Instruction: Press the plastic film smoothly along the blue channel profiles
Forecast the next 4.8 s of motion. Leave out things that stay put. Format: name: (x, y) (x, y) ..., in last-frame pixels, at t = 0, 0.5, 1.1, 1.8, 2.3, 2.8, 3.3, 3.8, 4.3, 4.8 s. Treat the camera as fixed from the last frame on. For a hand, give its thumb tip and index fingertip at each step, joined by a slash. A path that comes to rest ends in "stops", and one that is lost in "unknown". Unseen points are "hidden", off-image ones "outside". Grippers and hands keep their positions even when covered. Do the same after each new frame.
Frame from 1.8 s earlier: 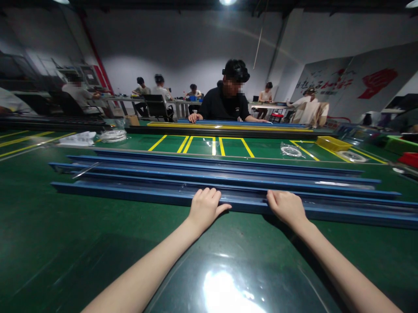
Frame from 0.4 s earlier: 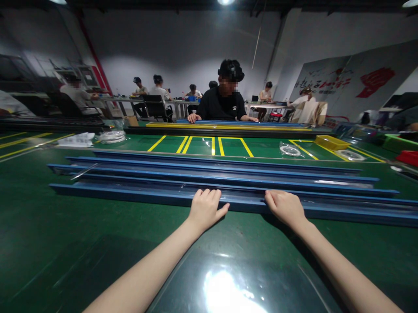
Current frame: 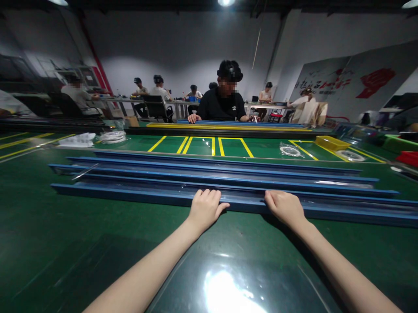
blue channel profile: (238, 198) (236, 199) (228, 199) (239, 201) (253, 202) stops
left hand: (228, 204)/(218, 201) (229, 204)/(218, 201) (229, 204)/(220, 201) (230, 209)/(232, 200) (230, 208)/(224, 196) (230, 208)/(219, 204) stops
right hand: (266, 193)/(270, 204) (262, 195)/(266, 206) (246, 191)/(250, 200) (251, 191)/(255, 201) (279, 192)/(284, 204) (272, 193)/(278, 207) (256, 192)/(261, 203) stops

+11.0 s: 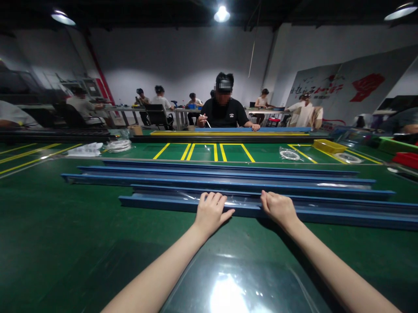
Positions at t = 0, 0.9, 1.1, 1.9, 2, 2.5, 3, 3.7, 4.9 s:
left hand: (234, 210)/(227, 201) (234, 211)/(223, 208) (234, 211)/(223, 209) (235, 211)/(223, 209) (235, 211)/(223, 209) (234, 211)/(222, 210) (235, 211)/(222, 210) (234, 211)/(222, 209) (234, 211)/(225, 206)

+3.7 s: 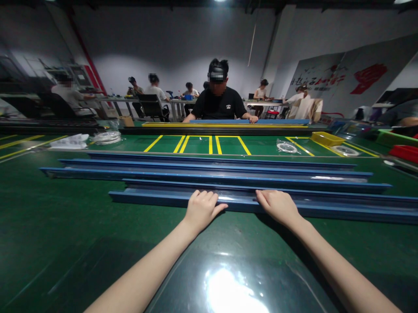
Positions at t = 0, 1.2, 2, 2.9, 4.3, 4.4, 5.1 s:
blue channel profile: (265, 203) (264, 203) (267, 203) (254, 202) (249, 217) stops
left hand: (227, 205)/(214, 204) (227, 206)/(217, 200) (225, 205)/(216, 200) (186, 203)/(176, 199) (197, 223)/(189, 214) (197, 223)/(189, 213) (190, 224)/(184, 211)
right hand: (256, 192)/(262, 204) (256, 192)/(261, 204) (255, 192)/(259, 203) (214, 190)/(221, 200) (230, 207)/(238, 217) (229, 208)/(237, 218) (217, 219)/(227, 219)

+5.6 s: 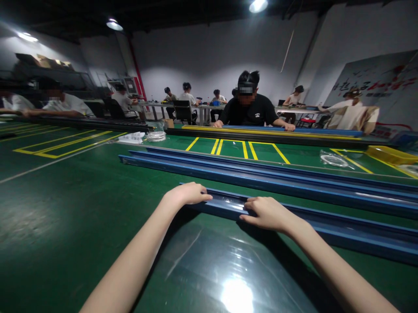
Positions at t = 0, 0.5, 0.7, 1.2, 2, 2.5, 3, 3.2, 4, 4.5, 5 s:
blue channel profile: (294, 221) (282, 216) (283, 217) (285, 219) (290, 220) (301, 220) (328, 227) (331, 229) (344, 230) (323, 222) (303, 211)
left hand: (213, 197)/(207, 200) (206, 195)/(202, 198) (205, 195)/(201, 198) (196, 193)/(188, 196) (223, 192)/(219, 191) (218, 193)/(218, 194) (221, 195)/(219, 194) (238, 199)/(231, 196) (287, 208)/(276, 206) (235, 194)/(232, 191) (226, 185)/(225, 179)
right hand: (241, 215)/(248, 215) (223, 214)/(224, 211) (223, 213)/(226, 212) (222, 213)/(226, 211) (222, 214)/(224, 209) (232, 208)/(233, 210) (336, 213)/(332, 218) (342, 213)/(341, 223) (320, 207)/(315, 215) (312, 208)/(305, 207) (314, 201)/(309, 194)

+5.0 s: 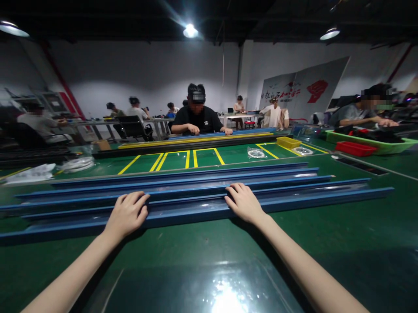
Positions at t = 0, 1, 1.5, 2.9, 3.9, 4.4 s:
blue channel profile: (219, 209) (211, 196) (212, 193) (199, 195) stops
blue channel profile: (193, 176) (193, 176) (193, 176) (197, 175) (192, 179) (195, 208)
left hand: (146, 207)/(150, 198) (147, 194)/(150, 191) (148, 192)/(153, 187) (198, 172)/(193, 169) (182, 180)/(177, 167) (182, 213)/(175, 193)
right hand: (226, 197)/(226, 190) (219, 187)/(222, 185) (216, 185)/(219, 184) (204, 171)/(210, 170) (195, 178)/(204, 168) (196, 209)/(205, 191)

